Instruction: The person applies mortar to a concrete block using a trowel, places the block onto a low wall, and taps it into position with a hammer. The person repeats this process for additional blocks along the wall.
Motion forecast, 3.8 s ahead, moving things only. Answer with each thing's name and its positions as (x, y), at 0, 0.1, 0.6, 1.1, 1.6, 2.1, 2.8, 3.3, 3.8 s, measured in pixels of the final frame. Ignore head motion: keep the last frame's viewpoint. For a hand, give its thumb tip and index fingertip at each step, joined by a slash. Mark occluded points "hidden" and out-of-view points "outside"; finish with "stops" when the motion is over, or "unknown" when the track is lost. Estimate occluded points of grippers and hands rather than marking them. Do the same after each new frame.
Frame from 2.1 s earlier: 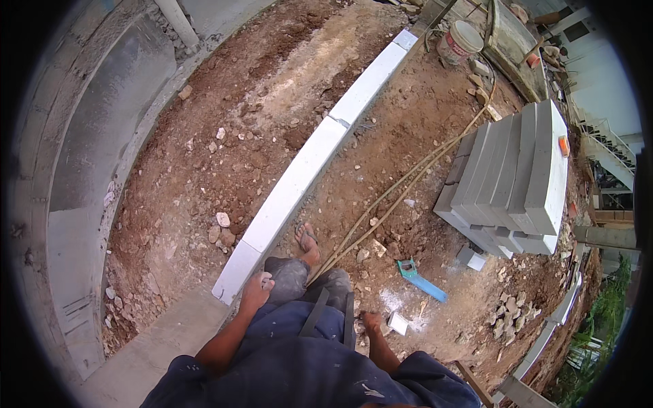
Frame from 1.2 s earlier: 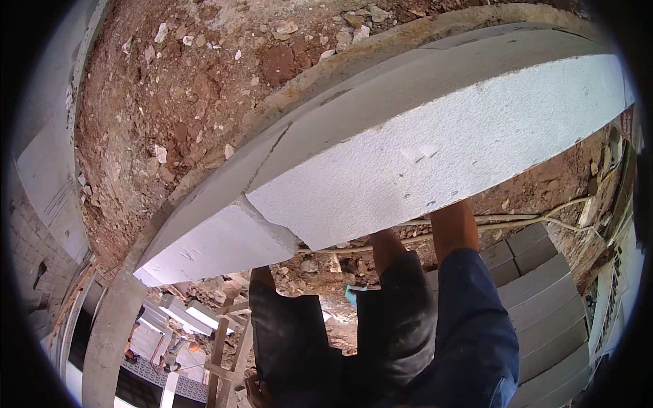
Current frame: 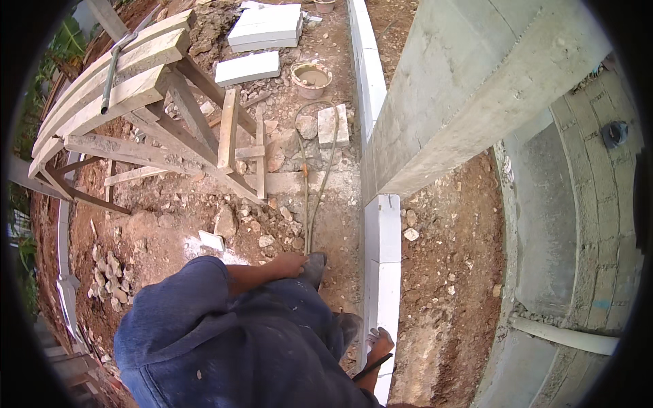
metal-handled hatchet: (112, 66) (112, 66) (112, 66) (112, 66) (108, 73) (112, 65) (311, 48) (353, 75) (397, 91)
small metal anchor pin: hidden hidden (247, 179) (191, 146) hidden hidden hidden hidden (377, 118)
left hand: (301, 271)/(303, 263) (286, 260)/(286, 252) (255, 171)/(253, 172) (171, 149)/(181, 146) (177, 199)/(188, 203) (209, 206)/(210, 209) (251, 194)/(252, 201) (305, 84)/(303, 87) (379, 117)/(379, 120)
right hand: (378, 334)/(377, 330) (385, 296)/(384, 291) (286, 151)/(291, 157) (195, 146)/(202, 139) (90, 115)/(103, 99) (106, 85)/(111, 76) (302, 48)/(306, 56) (348, 73)/(353, 81) (403, 94)/(409, 102)

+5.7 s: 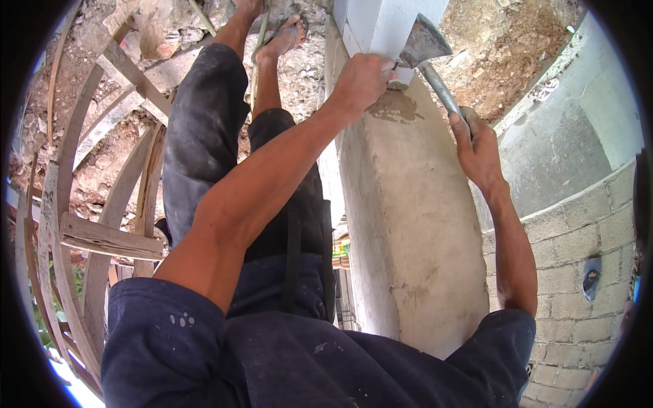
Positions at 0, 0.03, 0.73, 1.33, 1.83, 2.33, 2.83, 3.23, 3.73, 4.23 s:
metal-handled hatchet: (441, 90) (443, 87) (440, 85) (441, 84) (444, 77) (473, 49) (445, 83) (463, 73) (445, 86) (441, 81)
left hand: (395, 75)/(388, 74) (395, 74)/(389, 72) (395, 72)/(388, 69) (400, 66)/(391, 69) (399, 70)/(388, 67) (397, 67)/(380, 69) (397, 68)/(375, 68) (396, 70)/(371, 64) stops
right hand: (453, 115)/(456, 124) (454, 113)/(457, 122) (449, 104)/(457, 119) (454, 100)/(456, 114) (456, 90)/(459, 111) (475, 68)/(476, 89) (456, 94)/(467, 119) (479, 80)/(480, 100) (455, 96)/(468, 115) (453, 89)/(462, 115)

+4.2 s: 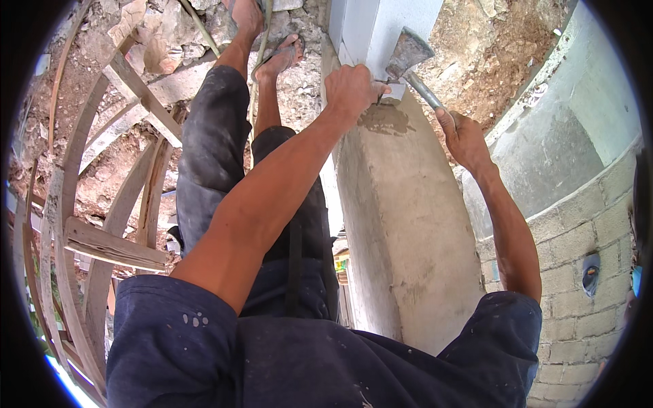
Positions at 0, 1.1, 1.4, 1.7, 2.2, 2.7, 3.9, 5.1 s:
metal-handled hatchet: (431, 99) (484, 69) (459, 69) (436, 94) (494, 59) (435, 104) (433, 106) (448, 96)
right hand: (441, 106)/(451, 129) (462, 87)/(466, 106) (450, 90)/(460, 111) (446, 103)/(460, 121) (470, 79)/(469, 103) (444, 105)/(456, 123) (442, 112)/(459, 129) (446, 108)/(455, 124)

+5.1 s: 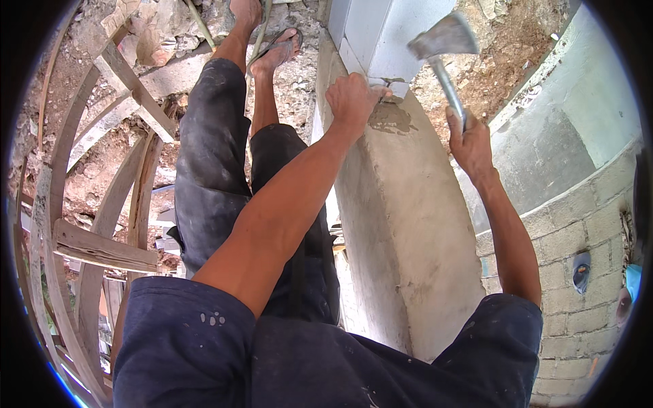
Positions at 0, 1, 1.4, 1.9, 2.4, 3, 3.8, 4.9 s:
metal-handled hatchet: (451, 96) (442, 89) (431, 107) (443, 124) (444, 130) (430, 100) (510, 34) (338, 122)
left hand: (390, 94)/(361, 94) (388, 95)/(359, 94) (391, 97)/(361, 96) (383, 98)/(348, 80) (381, 94)/(347, 74) (387, 92)/(351, 68) (371, 91)/(331, 57) unknown
right hand: (449, 108)/(456, 124) (443, 109)/(458, 125) (439, 126)/(456, 138) (437, 126)/(449, 133) (431, 130)/(442, 133) (433, 108)/(444, 119) (506, 29)/(496, 50) (326, 149)/(298, 156)

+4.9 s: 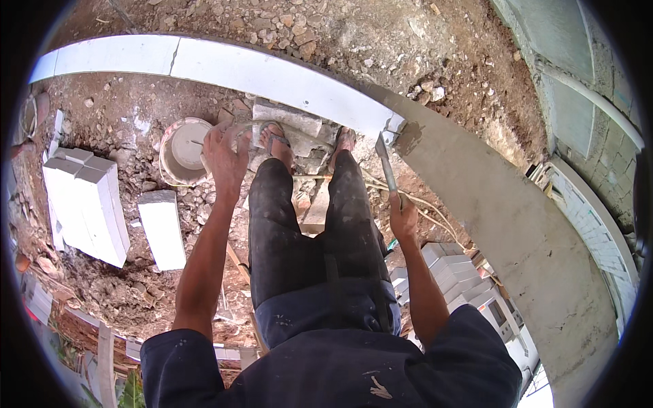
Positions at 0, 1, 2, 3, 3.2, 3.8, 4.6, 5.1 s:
metal-handled hatchet: (390, 175) (378, 154) (377, 152) (252, 221) (253, 223) (254, 220) (363, 174) (374, 150)
left hand: (249, 136)/(243, 128) (380, 126)/(388, 96) (379, 121)/(393, 88) (381, 105)/(391, 72) (379, 107)/(390, 73) (367, 130)/(381, 118) (389, 126)/(404, 94) (384, 120)/(406, 89)
right hand: (393, 193)/(392, 203) (370, 162)/(358, 168) (368, 160)/(358, 168) (246, 219)/(238, 224) (245, 222)/(237, 226) (246, 223)/(240, 231) (354, 183)/(339, 182) (369, 156)/(356, 160)

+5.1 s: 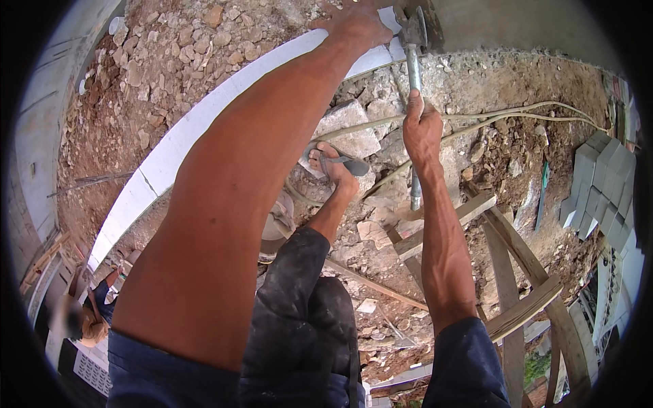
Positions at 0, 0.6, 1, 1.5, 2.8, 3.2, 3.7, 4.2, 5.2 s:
metal-handled hatchet: (414, 80) (417, 79) (414, 78) (401, 78) (364, 261) (372, 250) (382, 221) (357, 235) (386, 247)
left hand: (387, 35)/outside (376, 31)/outside (290, 96)/(262, 76) (312, 103)/(294, 78) (244, 92)/(220, 72) (216, 97)/(193, 81) (228, 190)/(203, 170) (248, 205)/(237, 204) (262, 297)/(254, 271)
right hand: (413, 92)/(410, 111) (415, 93)/(409, 115) (408, 92)/(416, 111) (402, 99)/(413, 117) (360, 269)/(357, 274) (366, 257)/(364, 264) (374, 228)/(372, 237) (350, 246)/(349, 248) (376, 256)/(371, 257)

